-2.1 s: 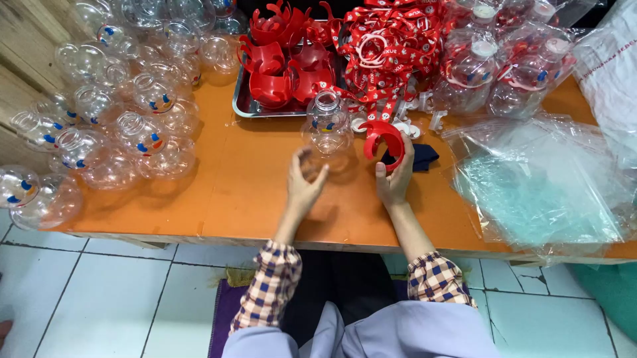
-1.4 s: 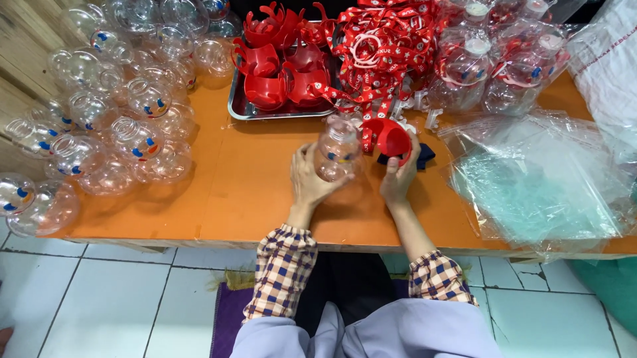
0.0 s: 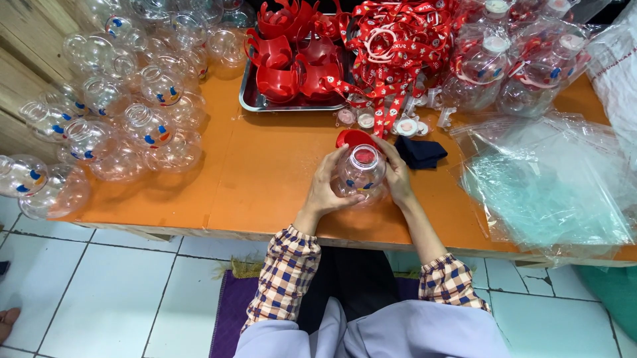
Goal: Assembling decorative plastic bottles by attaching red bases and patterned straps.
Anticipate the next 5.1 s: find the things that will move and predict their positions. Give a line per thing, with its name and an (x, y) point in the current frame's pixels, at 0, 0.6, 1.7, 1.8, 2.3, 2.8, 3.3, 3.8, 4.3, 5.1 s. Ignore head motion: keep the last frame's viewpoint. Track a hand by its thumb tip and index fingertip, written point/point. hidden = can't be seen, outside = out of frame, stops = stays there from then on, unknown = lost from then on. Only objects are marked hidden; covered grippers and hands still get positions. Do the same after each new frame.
clear snowman-shaped plastic bottle: (361, 176) (363, 177) (362, 175) (364, 177) (365, 176) (366, 173) (366, 170) (352, 161) stops
red plastic bottle base: (356, 142) (350, 144) (366, 144) (365, 146) (360, 147) (357, 146) (356, 148) (349, 161) (355, 163) (353, 157)
white bottle cap: (406, 126) (406, 126) (406, 126) (406, 126) (406, 126) (406, 126) (406, 126) (406, 126) (406, 126) (390, 107)
left hand: (364, 201)/(346, 146) (365, 202)/(339, 140) (365, 207)/(342, 143) (365, 206)/(344, 143) (368, 206)/(352, 154) (372, 199)/(353, 154) (372, 196)/(350, 162) (361, 187)/(326, 149) (362, 187)/(338, 150) (368, 190)/(336, 144)
right hand: (377, 160)/(371, 137) (374, 156)/(371, 135) (378, 152)/(383, 135) (379, 153)/(380, 134) (376, 154)/(372, 131) (375, 142)/(369, 130) (374, 146)/(374, 132) (379, 152)/(368, 145) (394, 156)/(392, 150) (392, 117)/(399, 107)

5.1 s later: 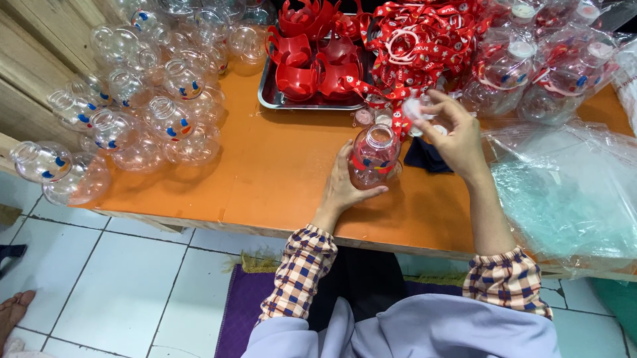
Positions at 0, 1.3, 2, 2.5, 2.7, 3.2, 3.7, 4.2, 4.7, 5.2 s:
clear snowman-shaped plastic bottle: (373, 159) (370, 159) (370, 159) (367, 162) (366, 162) (369, 160) (367, 160) (368, 151) (348, 128) (346, 127)
red plastic bottle base: (372, 159) (365, 158) (366, 156) (363, 159) (362, 159) (366, 156) (364, 157) (368, 150) (348, 126) (346, 126)
white bottle cap: (414, 109) (382, 129) (379, 128) (381, 131) (381, 130) (382, 128) (381, 129) (374, 124) (349, 100) (346, 99)
left hand: (385, 193)/(356, 146) (386, 192)/(355, 144) (386, 191)/(354, 145) (387, 191)/(356, 146) (387, 192)/(356, 145) (388, 191)/(354, 146) (384, 190)/(352, 148) (384, 184)/(349, 142) (367, 157)/(327, 122) (366, 157)/(323, 119)
right hand: (415, 120)/(423, 110) (364, 142)/(395, 134) (371, 142)/(368, 121) (364, 135)/(386, 129) (363, 132)/(387, 130) (361, 141)/(380, 107) (363, 129)/(389, 111) (390, 151)/(406, 119) (390, 152)/(398, 137) (400, 146)/(403, 142)

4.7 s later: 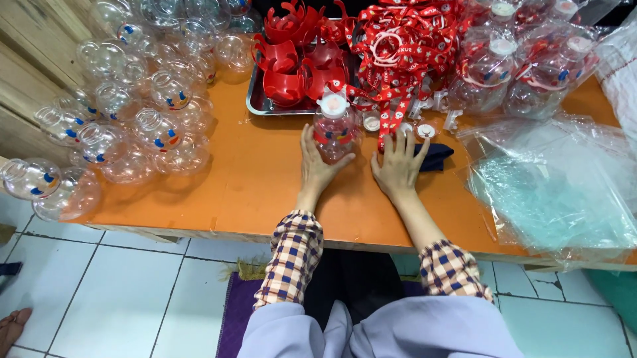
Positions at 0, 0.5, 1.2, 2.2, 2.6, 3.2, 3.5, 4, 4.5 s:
red patterned strap with ring: (386, 48) (386, 48) (386, 48) (386, 48) (381, 67) (416, 38) (417, 46) (395, 160) (398, 166)
left hand: (355, 159)/(313, 126) (354, 160)/(309, 124) (376, 193)/(373, 168) (391, 161)/(383, 141) (388, 160)/(382, 146) (391, 161)/(383, 149) (391, 162)/(376, 135) (385, 164)/(385, 153) (373, 161)/(381, 156)
right hand: (378, 153)/(385, 138) (387, 147)/(390, 143) (395, 117)/(401, 100) (390, 87)/(425, 60) (378, 102)/(405, 95) (436, 36)/(440, 35) (452, 37)/(460, 50) (426, 144)/(429, 159) (428, 167)/(420, 149)

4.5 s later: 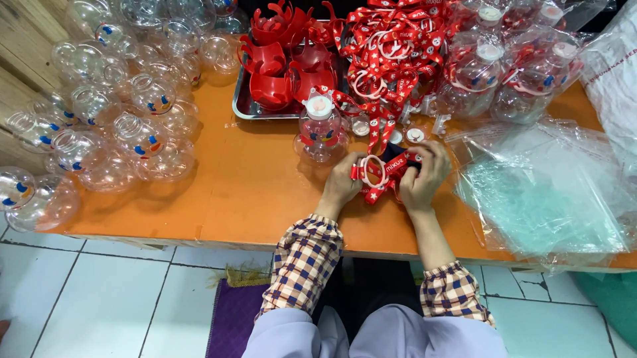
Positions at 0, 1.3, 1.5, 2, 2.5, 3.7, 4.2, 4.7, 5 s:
red patterned strap with ring: (381, 175) (368, 185) (366, 186) (372, 178) (377, 179) (367, 164) (367, 166) (381, 170) (385, 169)
left hand: (361, 164)/(369, 158) (338, 168)/(342, 174) (328, 161)/(334, 170) (326, 165)/(333, 159) (334, 170)/(335, 151) (290, 157)/(289, 138) (293, 158)/(283, 149) (326, 172)/(317, 156) (332, 185)/(322, 176)
right hand: (416, 169)/(408, 151) (411, 166)/(401, 144) (393, 171)/(387, 154) (433, 155)/(425, 139) (439, 166)/(442, 142) (446, 160)/(451, 145) (442, 156)/(453, 142) (455, 157)/(449, 151) (458, 148)/(442, 149)

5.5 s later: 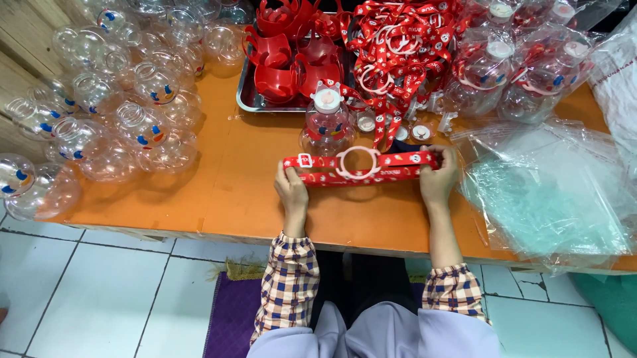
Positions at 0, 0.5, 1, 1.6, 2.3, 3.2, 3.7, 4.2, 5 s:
red patterned strap with ring: (360, 167) (365, 175) (364, 172) (365, 174) (359, 175) (361, 176) (362, 175) (357, 178) (376, 179)
left hand: (291, 167)/(295, 164) (336, 182)/(332, 170) (388, 188)/(384, 158) (384, 178)/(376, 154) (377, 173)/(370, 157) (378, 173)/(368, 160) (374, 173)/(365, 159) (366, 171)/(361, 159) (367, 173)/(359, 158)
right hand: (422, 148)/(427, 151) (411, 162)/(415, 153) (415, 171)/(416, 158) (416, 166)/(415, 156) (376, 173)/(397, 159) (397, 161)/(404, 167) (400, 169)/(406, 166) (380, 187)/(381, 156) (439, 155)/(428, 150)

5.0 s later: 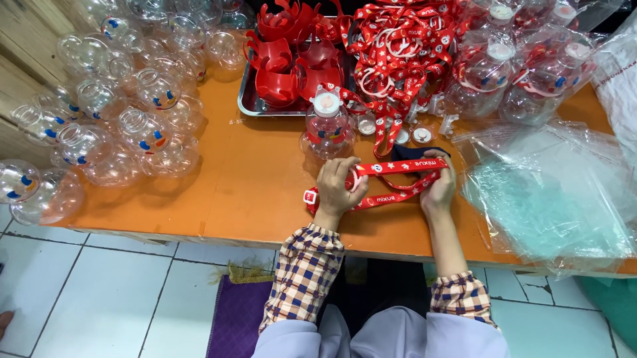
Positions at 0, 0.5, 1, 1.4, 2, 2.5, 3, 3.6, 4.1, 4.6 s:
red patterned strap with ring: (376, 182) (374, 181) (374, 183) (391, 177) (398, 182) (395, 175) (378, 169) (362, 171) (357, 180) (354, 177)
left hand: (367, 176)/(359, 161) (370, 177)/(361, 165) (384, 191)/(373, 164) (376, 193)/(373, 160) (349, 177)/(347, 168) (323, 180)/(324, 155) (299, 164)/(299, 155) (287, 163)/(290, 155) (285, 166)/(289, 159) (282, 170)/(284, 161)
right hand: (439, 158)/(428, 153) (420, 174)/(434, 147) (375, 183)/(383, 154) (419, 177)/(414, 167) (438, 171)/(429, 168) (470, 167)/(463, 164) (453, 155)/(447, 158) (432, 160)/(444, 151) (440, 169)/(432, 151) (423, 159)/(417, 172)

